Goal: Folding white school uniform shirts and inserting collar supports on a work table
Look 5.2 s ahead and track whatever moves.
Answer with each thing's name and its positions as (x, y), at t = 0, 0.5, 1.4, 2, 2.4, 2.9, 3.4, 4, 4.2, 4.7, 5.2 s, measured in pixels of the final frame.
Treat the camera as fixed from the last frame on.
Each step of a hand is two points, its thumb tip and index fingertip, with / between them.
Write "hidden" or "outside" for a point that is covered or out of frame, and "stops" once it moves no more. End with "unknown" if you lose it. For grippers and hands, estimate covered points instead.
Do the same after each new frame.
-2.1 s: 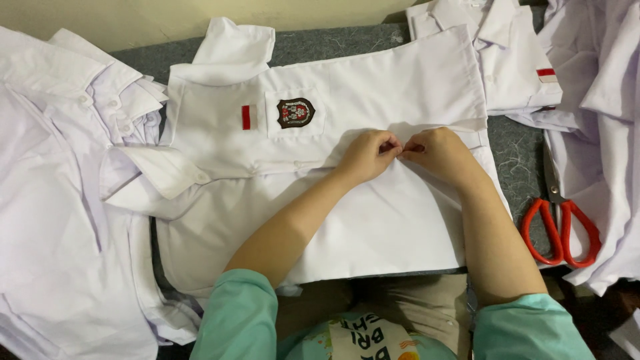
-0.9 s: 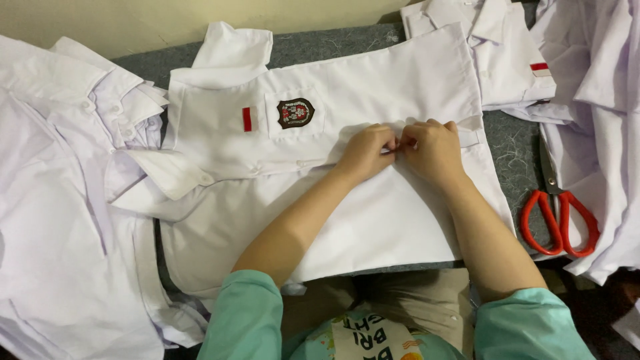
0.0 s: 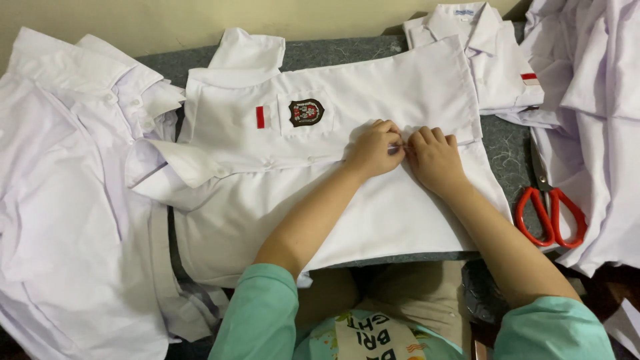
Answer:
left hand: (403, 149)/(399, 146) (399, 174)/(405, 159) (335, 193)/(323, 165) (331, 188)/(316, 162) (292, 177)/(292, 171) (187, 213)/(156, 207) (207, 199)/(183, 210) (181, 201)/(154, 201) (182, 202)/(155, 202) (170, 227)/(173, 237) (170, 237)/(169, 249)
right hand: (409, 154)/(415, 149) (474, 146)/(490, 138) (468, 134)/(476, 132) (484, 133)/(483, 127) (487, 136)/(487, 131) (475, 142)/(486, 131) (474, 141)/(480, 137) (480, 139)/(483, 141) (480, 139)/(483, 141) (481, 139)/(486, 139) (485, 192)/(496, 177)

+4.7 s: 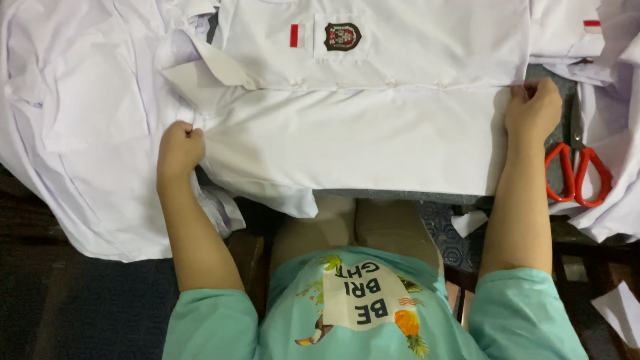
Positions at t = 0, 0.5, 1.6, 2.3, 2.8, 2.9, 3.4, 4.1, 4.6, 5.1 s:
white school shirt with crest badge: (362, 90) (359, 87) (352, 85) (354, 84) (359, 83) (358, 81) (356, 78) (357, 80) (358, 80) (349, 76)
left hand: (195, 130)/(197, 142) (195, 136)/(193, 149) (197, 98)/(198, 88) (186, 63)/(190, 34) (196, 58)/(177, 52) (183, 55)/(177, 56) (189, 54)/(143, 30) (190, 70)/(179, 49) (180, 68)/(174, 58) (201, 82)/(201, 65)
right hand: (519, 87)/(525, 88) (513, 136)/(528, 123) (235, 94)/(210, 57) (249, 60)/(264, 48) (261, 68)/(265, 64) (266, 78)/(261, 69) (234, 78)/(234, 63) (232, 87)/(231, 85) (230, 95)/(233, 95) (241, 58)/(213, 48)

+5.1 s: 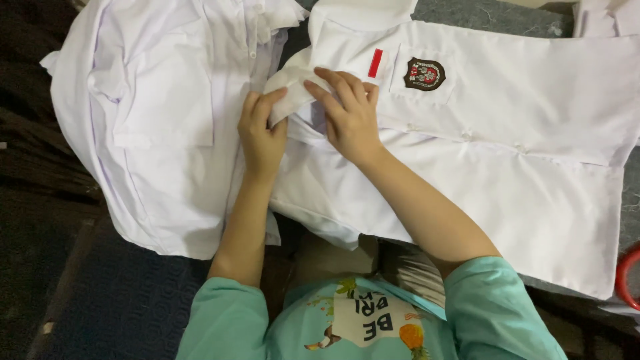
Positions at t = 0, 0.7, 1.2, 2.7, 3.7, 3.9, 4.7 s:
left hand: (278, 108)/(284, 94) (271, 126)/(289, 116) (299, 58)/(290, 77) (281, 76)/(289, 72) (291, 92)/(279, 54) (268, 90)/(245, 92) (270, 85)/(277, 86)
right hand: (329, 98)/(305, 85) (344, 102)/(335, 95) (330, 96)/(335, 83) (325, 103)/(326, 85) (333, 95)/(331, 92) (334, 99)/(331, 92) (297, 122)/(303, 112)

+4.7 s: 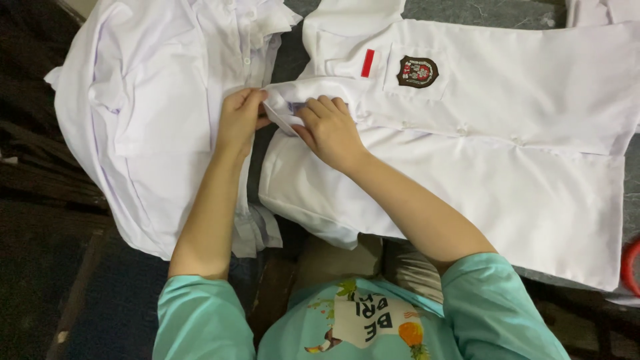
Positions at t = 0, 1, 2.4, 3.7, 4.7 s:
left hand: (267, 92)/(273, 92) (291, 120)/(297, 121) (266, 74)/(277, 72) (276, 107)/(285, 91) (263, 65)/(261, 46)
right hand: (294, 126)/(299, 116) (327, 86)/(332, 94) (293, 126)/(300, 122) (332, 88)/(332, 85) (297, 123)/(297, 120)

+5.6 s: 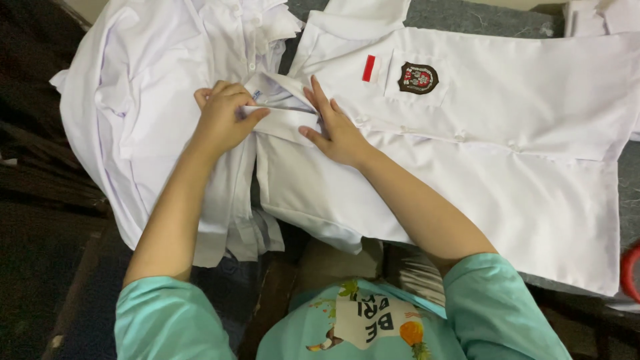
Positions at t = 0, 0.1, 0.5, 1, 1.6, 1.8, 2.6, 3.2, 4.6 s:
left hand: (268, 113)/(254, 111) (261, 119)/(249, 114) (242, 126)/(227, 91) (268, 112)/(274, 119) (291, 129)/(286, 122) (289, 129)/(285, 121) (263, 100)/(259, 88) (271, 74)/(255, 85) (255, 71)/(254, 57)
right hand: (301, 130)/(311, 80) (303, 126)/(301, 92) (302, 121)/(295, 103) (324, 116)/(323, 112) (305, 122)/(311, 119) (306, 120)/(312, 119) (296, 134)/(300, 93) (296, 137)/(292, 103) (281, 123)/(295, 87)

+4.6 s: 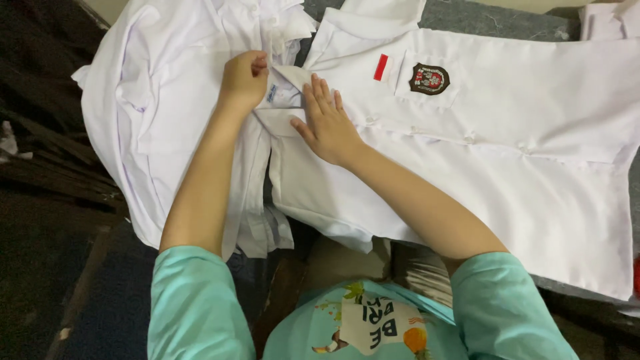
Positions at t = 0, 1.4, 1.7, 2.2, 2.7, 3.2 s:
left hand: (266, 70)/(266, 57) (265, 115)/(265, 103) (256, 112)/(251, 117) (256, 114)/(255, 119) (303, 101)/(293, 79) (297, 103)/(292, 76)
right hand: (292, 122)/(306, 87) (294, 118)/(292, 90) (294, 118)/(292, 89) (293, 119)/(292, 91) (302, 120)/(302, 94) (371, 138)/(378, 107)

